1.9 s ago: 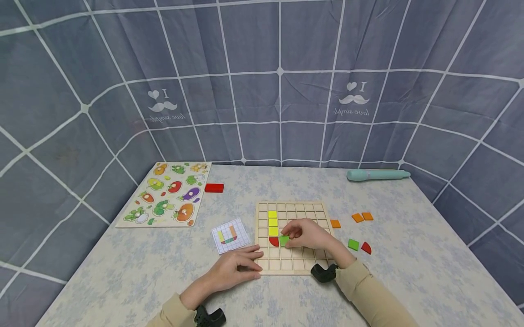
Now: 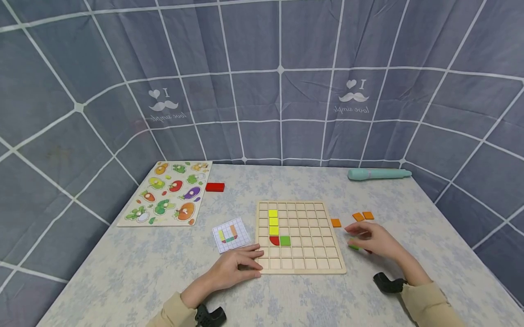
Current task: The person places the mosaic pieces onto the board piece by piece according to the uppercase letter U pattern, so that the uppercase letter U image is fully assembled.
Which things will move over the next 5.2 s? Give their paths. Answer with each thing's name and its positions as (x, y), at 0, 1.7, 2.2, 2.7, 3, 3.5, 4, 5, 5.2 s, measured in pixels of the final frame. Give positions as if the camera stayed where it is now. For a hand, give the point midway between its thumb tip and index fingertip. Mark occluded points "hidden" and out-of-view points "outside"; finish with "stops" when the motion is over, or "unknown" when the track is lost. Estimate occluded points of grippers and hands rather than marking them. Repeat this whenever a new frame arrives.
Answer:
green square tile: (355, 247) (354, 241) (350, 239) (325, 229) (310, 230) (296, 238) stops
right hand: (344, 236) (346, 241) (342, 238) (318, 230) (302, 231) (287, 240) (287, 241) (330, 230) (346, 232)

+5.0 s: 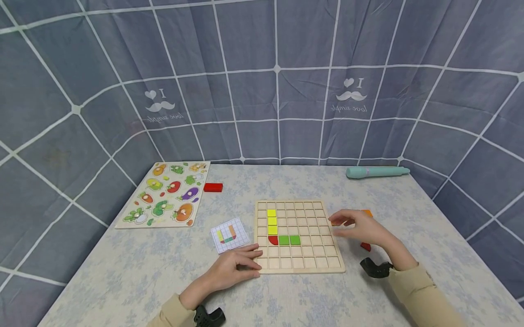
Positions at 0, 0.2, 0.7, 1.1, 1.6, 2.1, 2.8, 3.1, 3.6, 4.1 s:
red quarter-circle tile: (366, 246) (366, 246) (366, 246) (365, 243) (365, 243) (365, 243) (366, 241) (364, 239) (343, 238) (314, 234)
right hand: (329, 228) (344, 230) (357, 236) (359, 238) (361, 240) (360, 241) (360, 241) (359, 239) (341, 235) (313, 232)

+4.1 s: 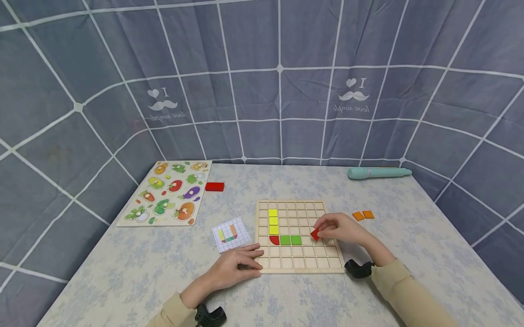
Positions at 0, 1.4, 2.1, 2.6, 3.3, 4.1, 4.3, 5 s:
red quarter-circle tile: (315, 234) (306, 239) stops
orange square tile: (336, 222) (336, 222) (336, 222) (336, 222) (336, 221) (336, 219) (334, 217) (311, 225)
right hand: (314, 232) (308, 238) (331, 211) (335, 215) (335, 221) (334, 218) (332, 217) (309, 225)

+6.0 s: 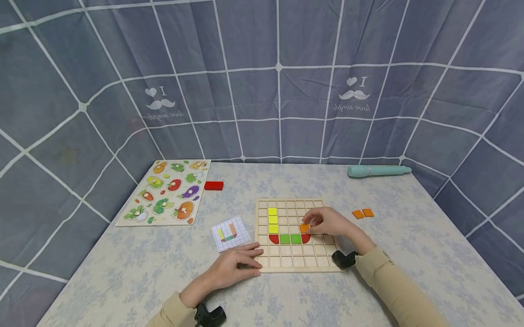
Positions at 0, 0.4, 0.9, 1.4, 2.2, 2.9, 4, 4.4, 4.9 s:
orange square tile: (368, 213) (368, 213) (368, 213) (368, 213) (368, 213) (366, 214) (333, 206) (313, 215) (304, 220)
right hand: (303, 227) (318, 211) (348, 198) (361, 202) (367, 209) (366, 211) (332, 205) (310, 216) (301, 220)

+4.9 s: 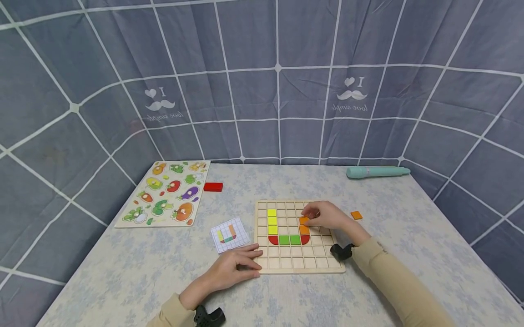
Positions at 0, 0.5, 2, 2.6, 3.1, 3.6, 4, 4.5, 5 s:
orange square tile: (356, 215) (356, 215) (356, 215) (356, 215) (356, 213) (357, 213) (356, 214) (353, 217) (339, 209)
right hand: (300, 220) (299, 220) (349, 199) (352, 206) (350, 212) (350, 213) (351, 213) (349, 216) (335, 208)

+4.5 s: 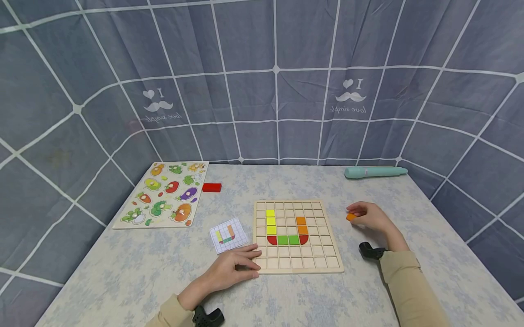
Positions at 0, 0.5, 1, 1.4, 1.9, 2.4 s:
orange square tile: (351, 217) (337, 209) (313, 204) (301, 209) stops
right hand: (347, 216) (333, 209) (308, 203) (296, 208) stops

